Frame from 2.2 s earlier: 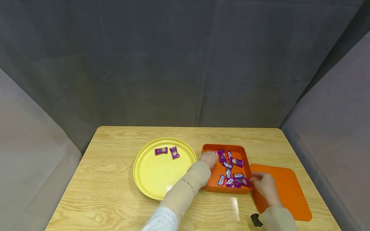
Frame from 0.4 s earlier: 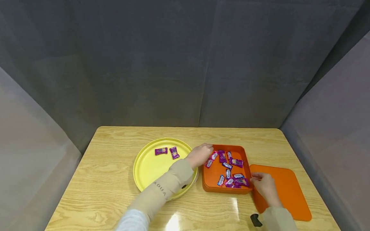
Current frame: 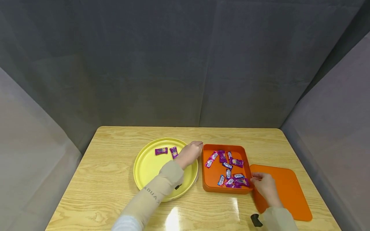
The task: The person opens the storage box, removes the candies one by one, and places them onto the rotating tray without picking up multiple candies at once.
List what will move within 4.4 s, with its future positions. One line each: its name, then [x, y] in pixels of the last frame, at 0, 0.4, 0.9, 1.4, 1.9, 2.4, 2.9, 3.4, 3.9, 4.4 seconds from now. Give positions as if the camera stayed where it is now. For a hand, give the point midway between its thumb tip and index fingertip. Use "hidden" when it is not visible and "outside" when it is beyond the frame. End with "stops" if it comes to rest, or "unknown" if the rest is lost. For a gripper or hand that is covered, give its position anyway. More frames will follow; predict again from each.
left hand: [206, 146] [191, 146] [173, 146] [162, 152] [159, 155] [161, 160] [162, 159] [174, 145] unknown

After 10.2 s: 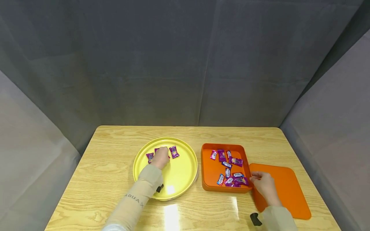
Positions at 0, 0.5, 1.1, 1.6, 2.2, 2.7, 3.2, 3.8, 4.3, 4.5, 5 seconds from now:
left hand: [173, 157] [173, 156] [181, 147] [199, 144] [220, 149] [231, 159] [228, 173] stops

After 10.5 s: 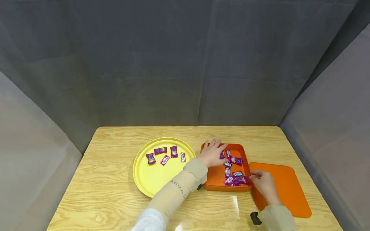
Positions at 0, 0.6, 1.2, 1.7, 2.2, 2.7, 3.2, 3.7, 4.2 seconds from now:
dark blue wrapped candy with white label: [228, 172] [228, 172] [227, 175] [224, 177] [223, 177] [225, 173] [223, 162] [207, 153] [187, 154]
left hand: [231, 151] [235, 165] [234, 173] [231, 170] [230, 171] [229, 170] [226, 161] [212, 153] [193, 154]

